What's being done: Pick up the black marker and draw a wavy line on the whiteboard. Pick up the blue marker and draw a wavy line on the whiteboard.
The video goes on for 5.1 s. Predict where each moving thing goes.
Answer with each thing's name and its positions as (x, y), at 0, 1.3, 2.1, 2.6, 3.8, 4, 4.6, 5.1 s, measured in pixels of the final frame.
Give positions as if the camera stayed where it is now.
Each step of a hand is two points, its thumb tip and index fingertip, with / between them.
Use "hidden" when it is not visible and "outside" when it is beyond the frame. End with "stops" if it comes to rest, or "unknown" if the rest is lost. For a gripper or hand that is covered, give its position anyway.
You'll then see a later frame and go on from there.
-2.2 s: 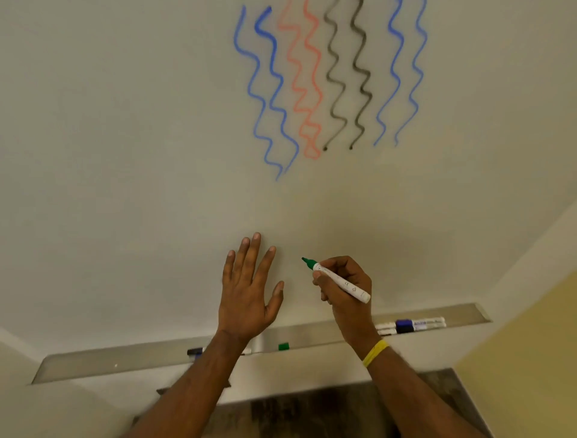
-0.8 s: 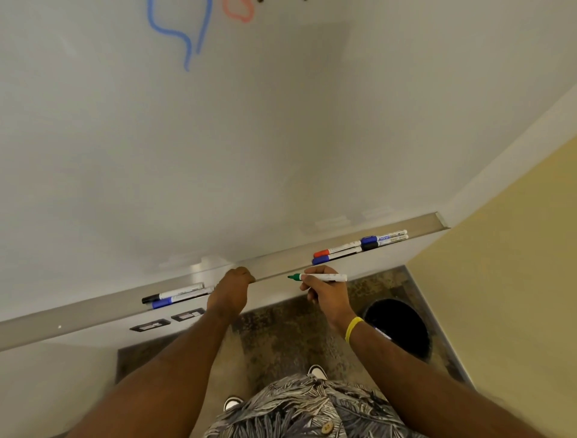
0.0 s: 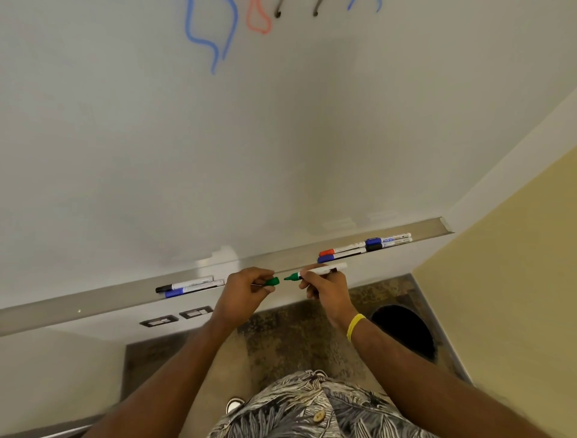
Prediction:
green marker: (317, 272) (314, 263) (342, 326) (395, 340) (386, 342) stops
green marker cap: (271, 282) (294, 276) (361, 312) (428, 324) hidden hidden hidden hidden
left hand: (272, 287)/(273, 272) (284, 275)/(293, 273) (352, 304)/(354, 292) (389, 313)/(383, 301) (325, 319)/(305, 278) (287, 320)/(263, 280) (190, 328)/(177, 291) (169, 315)/(151, 289)
right hand: (304, 271)/(300, 274) (307, 270)/(300, 273) (369, 320)/(374, 322) (434, 331)/(448, 323) (353, 326)/(371, 285) (319, 320)/(332, 277) (228, 304)/(230, 279) (193, 281)/(196, 275)

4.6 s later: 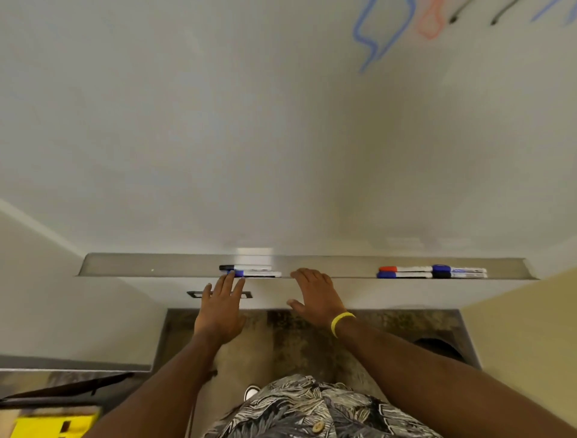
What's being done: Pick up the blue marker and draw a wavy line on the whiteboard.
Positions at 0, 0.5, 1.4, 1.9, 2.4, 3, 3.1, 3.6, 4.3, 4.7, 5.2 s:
black marker: (247, 267) (245, 267) (256, 265) (303, 287) (333, 297) (352, 298) (352, 297) (351, 285) (362, 290) (370, 285) (378, 283)
black marker cap: (226, 267) (226, 267) (239, 259) hidden hidden hidden hidden hidden (337, 274) (318, 271) (316, 274)
left hand: (246, 310)/(240, 273) (229, 293)/(217, 265) (232, 254)/(238, 259) (293, 278)/(300, 286) (328, 287)/(334, 300) (350, 289)/(351, 301) (349, 288)/(350, 301) (347, 274)/(350, 283) (333, 269)/(336, 274) (315, 273)/(317, 268) (310, 272)/(311, 272)
right hand: (287, 297)/(291, 273) (256, 267)/(258, 262) (262, 269)/(258, 257) (298, 287)/(297, 292) (332, 292)/(333, 299) (354, 293)/(356, 301) (353, 293)/(356, 300) (349, 282)/(347, 287) (353, 288)/(357, 284) (365, 281)/(362, 276) (371, 279)/(369, 271)

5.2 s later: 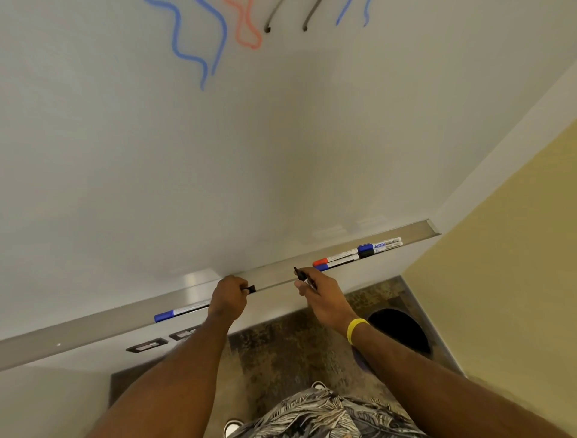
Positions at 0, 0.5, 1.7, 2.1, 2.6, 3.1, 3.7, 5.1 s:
black marker: (307, 280) (295, 257) outside (155, 53) (168, 106) (148, 42) (218, 158) (323, 285)
left hand: (244, 289)/(246, 288) (249, 254)/(233, 227) outside (66, 4)/outside (67, 15)/outside (69, 19)/outside (70, 27)/outside (261, 301)/(257, 269)
right hand: (296, 280)/(295, 272) (293, 254)/(283, 251) outside (90, 3)/outside (115, 45)/(112, 22) outside (186, 134)/(185, 116) (304, 280)/(299, 279)

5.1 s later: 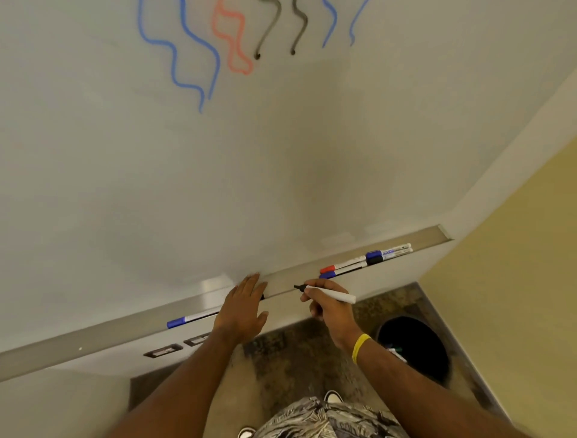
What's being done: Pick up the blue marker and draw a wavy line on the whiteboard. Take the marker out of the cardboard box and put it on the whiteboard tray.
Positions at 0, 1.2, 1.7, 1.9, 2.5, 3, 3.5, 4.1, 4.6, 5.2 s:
black marker: (327, 294) (326, 280) (336, 281) (342, 282) (382, 284) (416, 295) (403, 316) (459, 346) (452, 372) hidden
black marker cap: (262, 297) (275, 287) (291, 284) (302, 286) (346, 282) (380, 291) (389, 310) (446, 334) hidden hidden
left hand: (268, 309)/(264, 277) (277, 293)/(279, 277) (292, 289)/(294, 270) (303, 290)/(306, 273) (338, 286)/(349, 275) (373, 292)/(386, 284) (385, 313)/(390, 308) (386, 334)/(381, 323) (412, 324)/(391, 289) (356, 332)/(334, 299)
right hand: (308, 288)/(304, 287) (309, 280)/(304, 281) (319, 278)/(313, 281) (321, 279)/(313, 284) (359, 277)/(344, 281) (390, 285)/(373, 291) (400, 316)/(393, 313) (457, 339)/(463, 330) (470, 342)/(483, 316) (378, 340)/(382, 300)

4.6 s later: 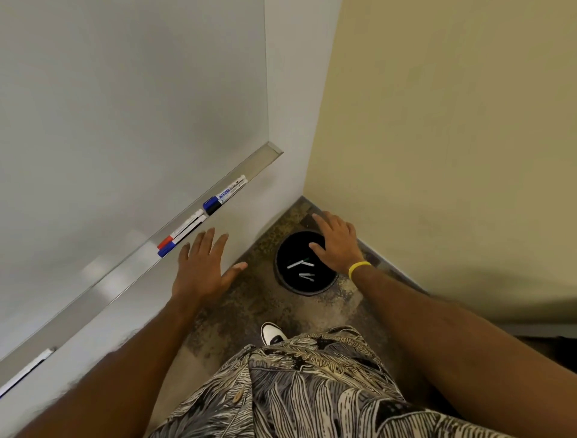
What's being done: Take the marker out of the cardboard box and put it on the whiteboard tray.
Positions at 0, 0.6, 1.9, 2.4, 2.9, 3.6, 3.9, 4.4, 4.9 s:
blue marker: (24, 372) (24, 372) (24, 372) (19, 378) (3, 387) (107, 335) (128, 315) (150, 283) (168, 281)
blue marker cap: outside outside outside outside outside (73, 350) (78, 333) (73, 312) (89, 308)
left hand: (244, 261)/(226, 233) (193, 298)/(171, 273) outside outside outside (67, 343)/(78, 342) (67, 328)/(82, 324) (80, 314)/(81, 310) (88, 311)/(91, 307)
right hand: (312, 243)/(316, 215) (228, 288)/(218, 249) (7, 414)/outside outside/(5, 378) outside (79, 349)/(92, 339) (104, 325)/(124, 324) (136, 290)/(139, 285) (152, 288)/(153, 280)

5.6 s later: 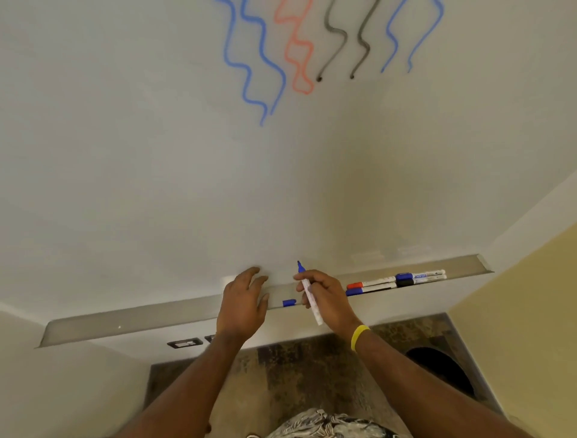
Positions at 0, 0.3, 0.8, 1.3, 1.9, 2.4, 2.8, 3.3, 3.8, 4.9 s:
blue marker: (310, 294) (287, 252) (287, 144) (214, 2) (256, 155) (247, 175) (186, 9) (221, 122) (249, 194) (343, 285)
left hand: (265, 296)/(264, 278) (248, 253)/(239, 223) (192, 98)/(149, 33) (192, 93)/(139, 15) (190, 96)/(140, 23) (187, 97)/(141, 29) (188, 102)/(132, 27) (184, 104)/(140, 36) (165, 123)/(135, 60) (280, 297)/(274, 263)
right hand: (311, 282)/(295, 280) (279, 248)/(272, 231) (258, 116)/(242, 110) outside (228, 139)/(228, 116) (218, 155)/(218, 134) outside (185, 106)/(188, 81) (228, 176)/(228, 162) (327, 279)/(324, 272)

